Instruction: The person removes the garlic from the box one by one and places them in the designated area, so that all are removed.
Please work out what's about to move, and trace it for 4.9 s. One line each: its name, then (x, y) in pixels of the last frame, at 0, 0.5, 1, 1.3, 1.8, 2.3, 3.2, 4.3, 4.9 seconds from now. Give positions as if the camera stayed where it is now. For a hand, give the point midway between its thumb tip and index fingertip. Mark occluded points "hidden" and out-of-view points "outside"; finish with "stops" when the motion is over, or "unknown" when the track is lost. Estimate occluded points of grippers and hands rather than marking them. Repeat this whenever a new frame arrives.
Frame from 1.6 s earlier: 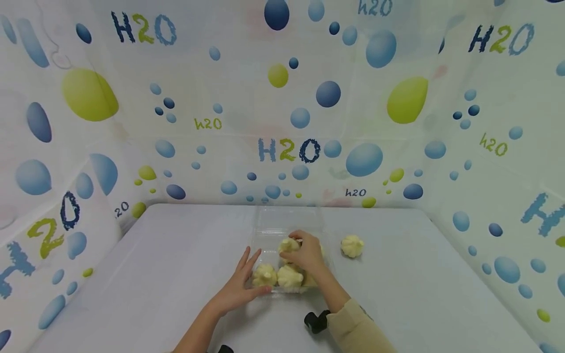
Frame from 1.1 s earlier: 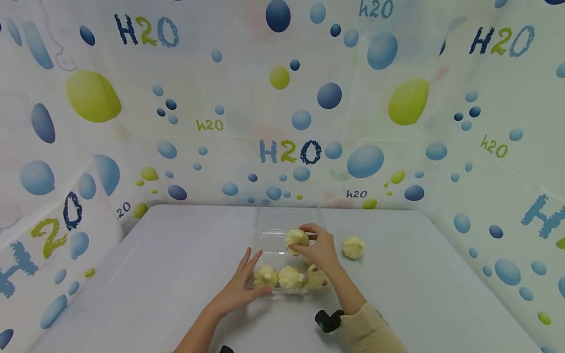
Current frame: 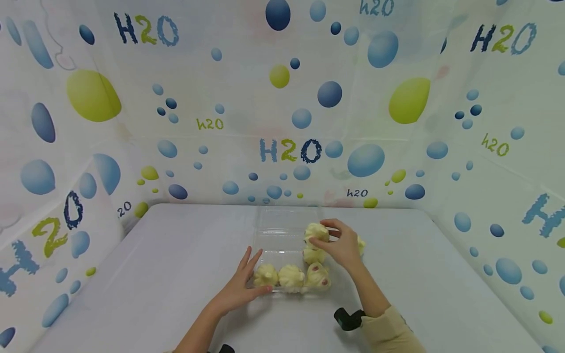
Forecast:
pale yellow garlic bulb: (317, 234) (322, 234) (332, 233) (337, 233) (346, 232) (356, 232) (371, 233) (380, 236) (379, 242)
right hand: (308, 231) (314, 231) (324, 230) (330, 230) (339, 229) (350, 227) (366, 229) (375, 232) (372, 236)

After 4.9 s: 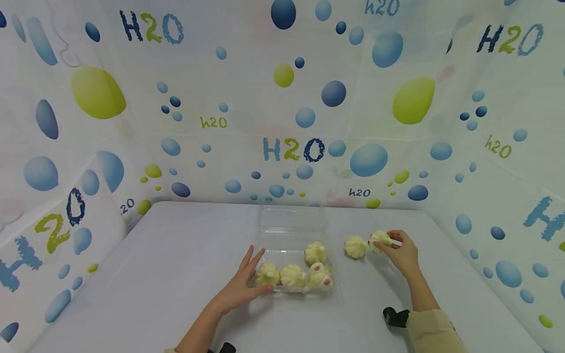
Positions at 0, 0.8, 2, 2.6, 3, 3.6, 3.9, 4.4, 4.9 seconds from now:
right hand: (374, 236) (370, 238) (366, 229) (374, 232) (377, 230) (379, 227) (376, 226) (367, 228) (358, 233)

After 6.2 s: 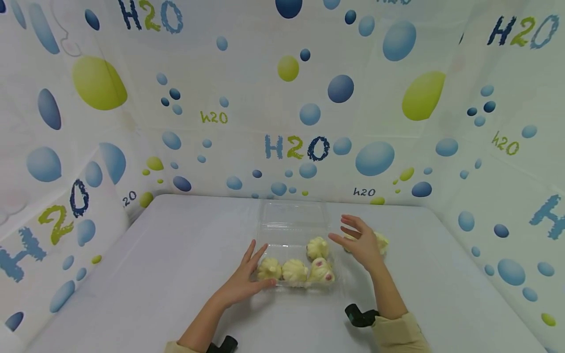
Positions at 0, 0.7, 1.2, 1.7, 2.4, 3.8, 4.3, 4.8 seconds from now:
pale yellow garlic bulb: (318, 249) (318, 249) (318, 249) (318, 249) (312, 247) (308, 244) (313, 239) (324, 235)
right hand: (329, 225) (317, 230) (307, 234) (303, 236) (297, 245) (297, 243) (304, 238) (314, 234)

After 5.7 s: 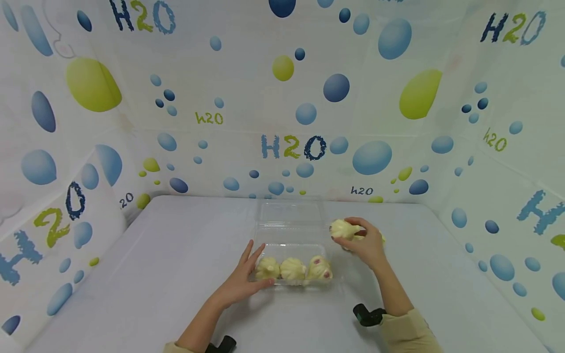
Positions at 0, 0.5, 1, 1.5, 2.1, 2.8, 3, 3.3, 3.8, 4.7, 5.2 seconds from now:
pale yellow garlic bulb: (342, 230) (357, 228) (369, 226) (381, 224) (395, 223) (402, 227) (402, 231) (403, 235) (400, 240) stops
right hand: (334, 230) (349, 226) (361, 224) (373, 222) (387, 220) (395, 224) (395, 226) (395, 230) (392, 238) (388, 239) (393, 234)

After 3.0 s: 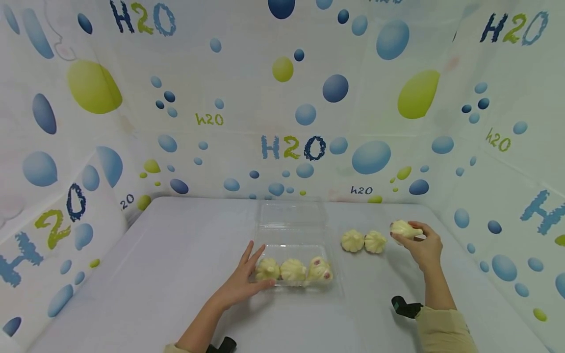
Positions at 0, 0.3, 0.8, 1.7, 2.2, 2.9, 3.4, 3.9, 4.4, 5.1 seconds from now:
pale yellow garlic bulb: (403, 231) (404, 236) (400, 241) (398, 243) stops
right hand: (395, 227) (396, 231) (392, 238) (389, 239) (393, 234) (403, 228) (402, 226) (395, 226) (379, 229) (353, 231)

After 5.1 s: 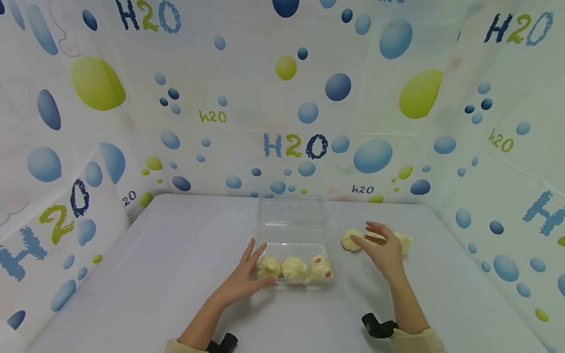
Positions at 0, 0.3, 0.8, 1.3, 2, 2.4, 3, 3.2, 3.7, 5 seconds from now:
right hand: (355, 230) (341, 229) (319, 233) (302, 232) (284, 234) (277, 238) (264, 245) (263, 247) (259, 258) (259, 257)

